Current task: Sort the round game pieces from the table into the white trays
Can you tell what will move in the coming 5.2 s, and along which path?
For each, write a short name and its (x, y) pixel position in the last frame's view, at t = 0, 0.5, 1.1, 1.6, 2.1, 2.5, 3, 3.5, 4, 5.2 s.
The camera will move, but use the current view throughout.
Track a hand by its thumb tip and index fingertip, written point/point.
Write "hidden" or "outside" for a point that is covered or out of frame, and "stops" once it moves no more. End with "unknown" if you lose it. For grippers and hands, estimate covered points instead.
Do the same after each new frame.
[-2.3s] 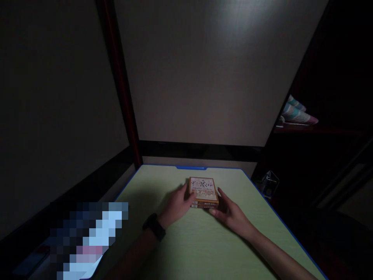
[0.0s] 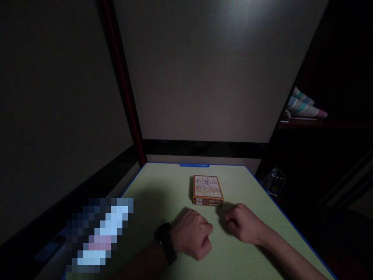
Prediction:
left hand: (205, 241)/(203, 243) (199, 233)/(206, 235) (200, 233)/(206, 232) (200, 228)/(202, 234) (200, 230)/(201, 235) (208, 235)/(206, 236) (211, 232)/(207, 232) (198, 207)/(193, 209) (191, 194)/(190, 199) (197, 191)/(193, 186)
right hand: (232, 224)/(234, 232) (228, 242)/(224, 241) (225, 228)/(220, 231) (227, 219)/(221, 223) (222, 193)/(222, 182) (208, 210)/(197, 176) (210, 209)/(196, 177) (209, 206)/(195, 177) (209, 207)/(196, 177) (213, 190)/(214, 188)

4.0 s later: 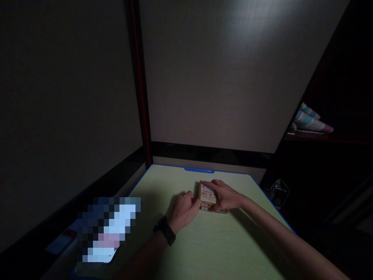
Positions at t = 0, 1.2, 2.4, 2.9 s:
orange printed chess box lid: (210, 194) (212, 192) (198, 193) (199, 176)
left hand: (197, 198)/(195, 204) (203, 196)/(198, 190) (183, 177)/(204, 185) (179, 179)/(198, 181)
right hand: (214, 213)/(201, 182) (219, 197)/(219, 194) (210, 192)/(213, 202) (214, 174)/(215, 184)

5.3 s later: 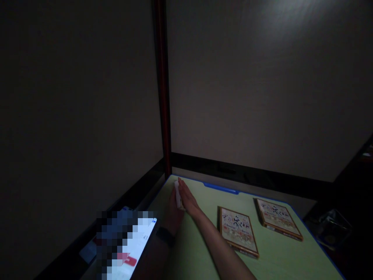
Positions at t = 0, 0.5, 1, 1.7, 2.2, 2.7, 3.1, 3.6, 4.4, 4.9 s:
white square tray: (178, 194) (190, 189) (193, 191) (194, 192) (194, 193) (193, 194) (192, 194) (192, 194) (182, 192) (181, 194)
right hand: (179, 186)/(178, 179) (192, 183)/(186, 181) (196, 185)/(187, 184) (198, 185)/(190, 185) unknown

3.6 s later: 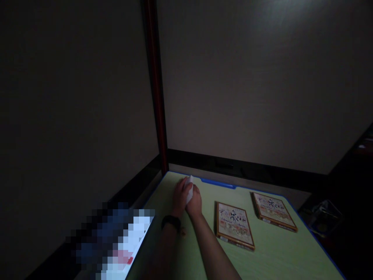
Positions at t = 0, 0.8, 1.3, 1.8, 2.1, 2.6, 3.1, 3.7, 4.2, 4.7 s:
white square tray: (189, 190) (178, 189) (177, 190) (182, 187) (179, 185) (167, 188) (161, 185) (162, 185) (164, 186) (196, 187)
bunch of round wooden game pieces: hidden (185, 183) (184, 188) (191, 187) (189, 188) (185, 190) (185, 195) (187, 199) stops
round wooden game piece: (183, 232) (183, 232) (183, 232) (183, 232) (183, 232) (183, 232) (183, 232) (186, 217) (184, 200) hidden
left hand: (190, 184)/(189, 179) (178, 182)/(180, 178) (174, 181)/(178, 176) (187, 192)/(189, 176) (182, 189)/(185, 176) (170, 185)/(170, 175) (157, 182)/(157, 172) (155, 182)/(155, 173) (155, 183)/(156, 174) (187, 188)/(185, 175)
right hand: (186, 191)/(184, 187) (181, 198)/(177, 190) (184, 197)/(181, 194) (180, 204)/(176, 201) (179, 204)/(178, 199) (181, 199)/(179, 195) (176, 192)/(175, 196) (187, 228)/(181, 224) (187, 209)/(180, 203) (202, 192)/(200, 192)

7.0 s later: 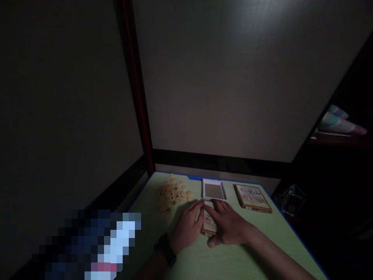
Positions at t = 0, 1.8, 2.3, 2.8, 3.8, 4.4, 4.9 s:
orange printed chess box lid: (210, 219) (262, 233) (272, 231) stops
white square tray: hidden hidden hidden (162, 189) (180, 187) stops
right hand: (211, 248)/(203, 206) (267, 258)/(248, 215) (206, 217)/(206, 188) (157, 185)/(158, 175) (182, 179)/(177, 180) (179, 184)/(175, 182) unknown

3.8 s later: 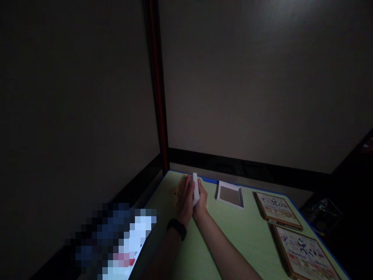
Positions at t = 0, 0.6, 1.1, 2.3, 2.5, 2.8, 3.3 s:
white square tray: (195, 189) (195, 188) (196, 188) (187, 186) (185, 185) (186, 185) (180, 183)
left hand: (194, 183)/(192, 176) (201, 193)/(195, 176) (202, 195)/(195, 177) (188, 191)/(188, 180) (186, 191)/(186, 180) (187, 191)/(187, 181) (180, 185)/(180, 177)

